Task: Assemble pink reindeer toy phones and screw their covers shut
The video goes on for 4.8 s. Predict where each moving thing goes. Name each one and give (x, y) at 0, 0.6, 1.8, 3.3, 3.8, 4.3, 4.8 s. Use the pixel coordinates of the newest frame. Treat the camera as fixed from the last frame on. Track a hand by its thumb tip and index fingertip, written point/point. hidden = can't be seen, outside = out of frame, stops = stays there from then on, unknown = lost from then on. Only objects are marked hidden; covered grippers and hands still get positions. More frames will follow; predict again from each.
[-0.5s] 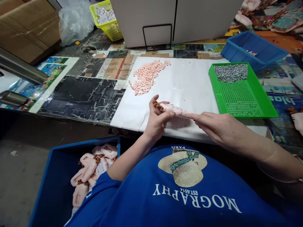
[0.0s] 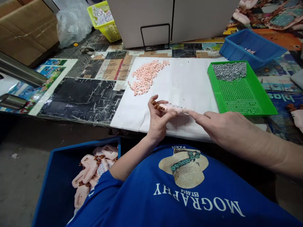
pink toy phone back shell with brown antlers: (171, 112) (172, 110) (172, 110) (172, 109) (172, 114) (168, 108) (175, 93)
pink toy phone front shell with keypad: (173, 108) (173, 105) (174, 106) (173, 104) (173, 108) (169, 104) (175, 86)
small gray hand screwdriver: hidden (186, 111) hidden hidden hidden hidden (193, 117)
left hand: (176, 112)/(157, 97) (175, 110)/(155, 95) (173, 109)/(157, 94) (168, 110)/(152, 94) (167, 116)/(153, 93) (165, 109)/(157, 91) (170, 88)/(163, 85)
right hand: (206, 119)/(186, 112) (206, 118)/(188, 108) (197, 117)/(184, 111) (193, 119)/(181, 112) (177, 122)/(171, 103) (171, 110)/(163, 102) (180, 80)/(170, 94)

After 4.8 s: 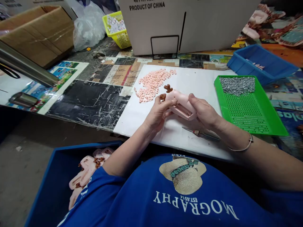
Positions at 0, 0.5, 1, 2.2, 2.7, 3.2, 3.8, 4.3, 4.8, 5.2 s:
pink toy phone back shell with brown antlers: (180, 105) (171, 123) (171, 128) (172, 122) (173, 123) (175, 123) (180, 111) (185, 90) (173, 100) (166, 106)
pink toy phone front shell with keypad: (182, 99) hidden hidden hidden hidden hidden (175, 131) (163, 119) (154, 122) (136, 125)
left hand: (177, 101)/(169, 96) (177, 123)/(173, 106) (181, 145)/(177, 115) (175, 134)/(168, 116) (178, 133)/(176, 119) (181, 141)/(177, 112) (176, 129)/(179, 121) (156, 113)/(164, 100) (145, 113)/(156, 103) (134, 120)/(136, 107)
right hand: (187, 93)/(176, 104) (179, 114)/(178, 118) (180, 132)/(178, 127) (173, 149)/(170, 124) (175, 144)/(170, 125) (176, 145)/(174, 129) (182, 128)/(181, 119) (191, 89)/(179, 96) (175, 106)/(179, 104) (168, 110)/(175, 103)

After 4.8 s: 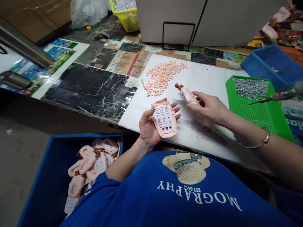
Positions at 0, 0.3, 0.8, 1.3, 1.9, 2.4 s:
pink toy phone back shell with brown antlers: (190, 98) (179, 103) (182, 109) (182, 109) (182, 109) (182, 103)
pink toy phone front shell with keypad: (164, 119) (143, 120) (139, 121) (153, 117) (160, 119) (160, 117)
left hand: (157, 108)/(167, 99) (143, 114)/(144, 101) (137, 113)/(141, 106) (149, 105)/(156, 104) (153, 106)/(164, 107) (138, 105)/(160, 102)
right hand: (186, 104)/(188, 102) (177, 107)/(183, 100) (160, 88)/(162, 94) (162, 126)/(163, 128) (175, 135)/(165, 134) (180, 105)/(182, 96)

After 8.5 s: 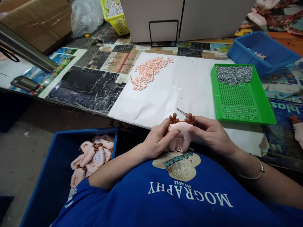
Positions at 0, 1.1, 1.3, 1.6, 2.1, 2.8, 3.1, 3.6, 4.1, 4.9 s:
pink toy phone back shell with brown antlers: (180, 136) (167, 118) (166, 124) (164, 128) (151, 107) (163, 108) (172, 112) (177, 114) (182, 120) (177, 110)
left hand: (179, 131)/(178, 126) (157, 116)/(157, 105) (162, 125)/(160, 111) (160, 136)/(158, 117) (143, 99)/(146, 95) (164, 107)/(161, 97) (174, 113)/(171, 101) (179, 115)/(178, 103) (181, 120)/(187, 109) (177, 107)/(177, 98)
right hand: (185, 127)/(181, 124) (178, 126)/(178, 125) (184, 122)/(181, 118) (186, 124)/(184, 122) (187, 102)/(185, 100) (181, 95)/(181, 97) (187, 107)/(188, 109) (191, 113)/(194, 117) (195, 111)/(199, 114) (187, 126)/(191, 126)

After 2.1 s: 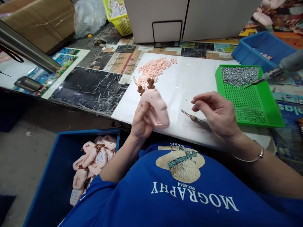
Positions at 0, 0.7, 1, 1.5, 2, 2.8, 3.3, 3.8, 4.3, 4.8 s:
pink toy phone back shell with brown antlers: (156, 108) (168, 109) (178, 113) (183, 116) (188, 122) (182, 111) (187, 114) (191, 117) (194, 115) (194, 116)
gray electric screwdriver: (290, 64) (290, 64) (290, 64) (290, 64) (290, 64) hidden hidden outside outside outside
left hand: (148, 100)/(151, 95) (170, 108)/(166, 98) (181, 115)/(177, 102) (185, 116)/(184, 104) (188, 122)/(193, 110) (182, 109)/(183, 99) (187, 112)/(187, 100) (195, 110)/(195, 103) (197, 109)/(195, 102) (198, 113)/(195, 104)
right hand: (194, 103)/(191, 102) (187, 96)/(186, 97) (194, 108)/(195, 111) (198, 115)/(201, 118) (202, 112)/(207, 116) (193, 127)/(198, 128) (195, 130)/(198, 129) outside unknown

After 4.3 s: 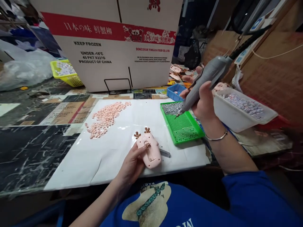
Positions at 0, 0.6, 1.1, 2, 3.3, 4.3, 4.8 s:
pink toy phone back shell with brown antlers: (149, 150) (150, 152) (150, 152) (152, 155) (148, 148) (149, 148) (160, 154)
gray electric screwdriver: (207, 81) (183, 99) (155, 119) (148, 123) (177, 135) (197, 120) (215, 102)
left hand: (149, 145)/(149, 138) (150, 148)/(148, 140) (151, 148)/(149, 140) (153, 149)/(152, 141) (147, 142)/(145, 136) (150, 141)/(147, 137) (163, 144)/(161, 141)

